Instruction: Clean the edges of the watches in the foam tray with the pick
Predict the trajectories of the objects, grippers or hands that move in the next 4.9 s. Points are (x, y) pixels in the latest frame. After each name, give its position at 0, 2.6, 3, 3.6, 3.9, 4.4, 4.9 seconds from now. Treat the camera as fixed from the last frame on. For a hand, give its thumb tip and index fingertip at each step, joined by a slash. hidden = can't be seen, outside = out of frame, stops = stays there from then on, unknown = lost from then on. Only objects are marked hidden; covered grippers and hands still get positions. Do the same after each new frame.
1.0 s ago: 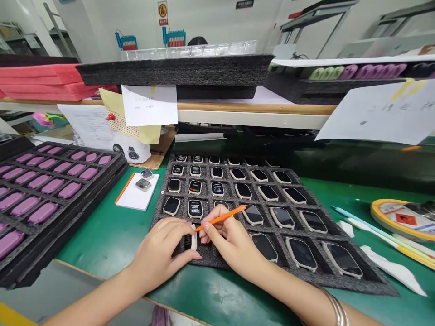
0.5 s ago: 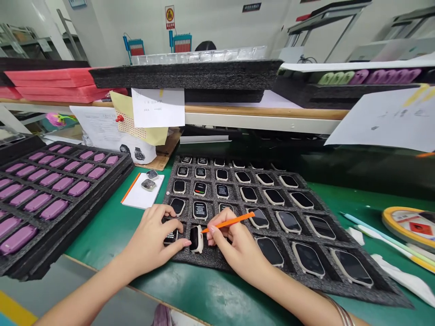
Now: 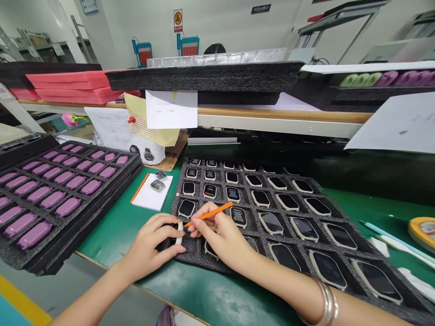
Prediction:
orange pick: (209, 215) hidden (208, 188) (237, 176) (250, 182) (238, 195) (234, 193)

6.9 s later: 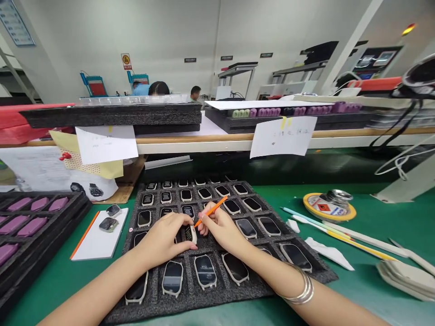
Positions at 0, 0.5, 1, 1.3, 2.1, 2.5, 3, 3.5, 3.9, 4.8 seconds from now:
orange pick: (211, 211) (210, 212) (211, 210) (210, 210) (210, 209) (226, 203) (206, 186) (207, 192) (207, 192) (184, 189)
left hand: (195, 246)/(193, 226) (195, 246)/(191, 227) (196, 247)/(191, 227) (192, 219)/(192, 220) (186, 203)/(185, 211) (194, 219)/(193, 214) (194, 218)/(193, 208) (197, 218)/(190, 201) (197, 219)/(190, 202) (171, 223)/(170, 217)
right hand: (195, 211)/(202, 217) (195, 212)/(202, 218) (194, 212)/(202, 218) (194, 213)/(202, 217) (194, 214)/(201, 217) (208, 201)/(214, 208) (192, 184)/(193, 191) (194, 193)/(198, 197) (194, 195)/(199, 197) (170, 191)/(177, 196)

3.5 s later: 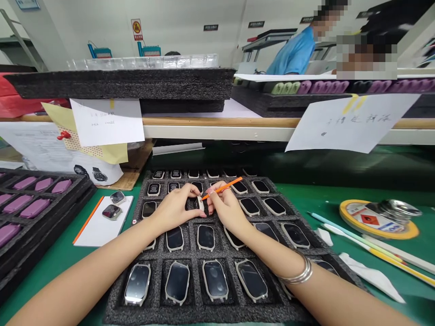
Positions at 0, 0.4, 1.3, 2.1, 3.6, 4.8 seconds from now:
orange pick: (222, 188) (221, 188) (195, 183) (190, 191) (190, 167) (166, 172)
left hand: (206, 216)/(200, 196) (206, 217)/(200, 197) (177, 220)/(177, 212) (167, 213)/(160, 211) (160, 194)/(160, 194) (156, 196)/(151, 182)
right hand: (206, 188)/(211, 192) (206, 190)/(211, 193) (179, 184)/(186, 190) (174, 194)/(182, 198) (173, 167)/(171, 169) (152, 176)/(153, 175)

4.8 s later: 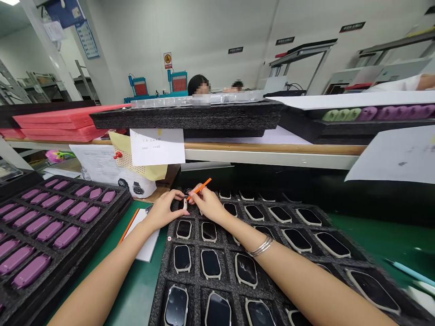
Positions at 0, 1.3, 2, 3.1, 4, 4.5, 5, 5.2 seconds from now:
orange pick: (199, 188) (227, 194) (246, 182) (242, 188) (255, 175) (243, 178) (241, 180) (240, 180)
left hand: (189, 212)/(184, 197) (214, 216)/(212, 196) (225, 211)/(227, 204) (231, 214)/(228, 197) (231, 196)/(232, 192) (229, 193)/(229, 189) (226, 194)/(226, 181) (227, 194)/(225, 182)
right hand: (186, 192)/(186, 190) (212, 194)/(214, 199) (231, 178)/(229, 177) (227, 186)/(226, 185) (240, 171)/(238, 171) (228, 176)/(228, 174) unknown

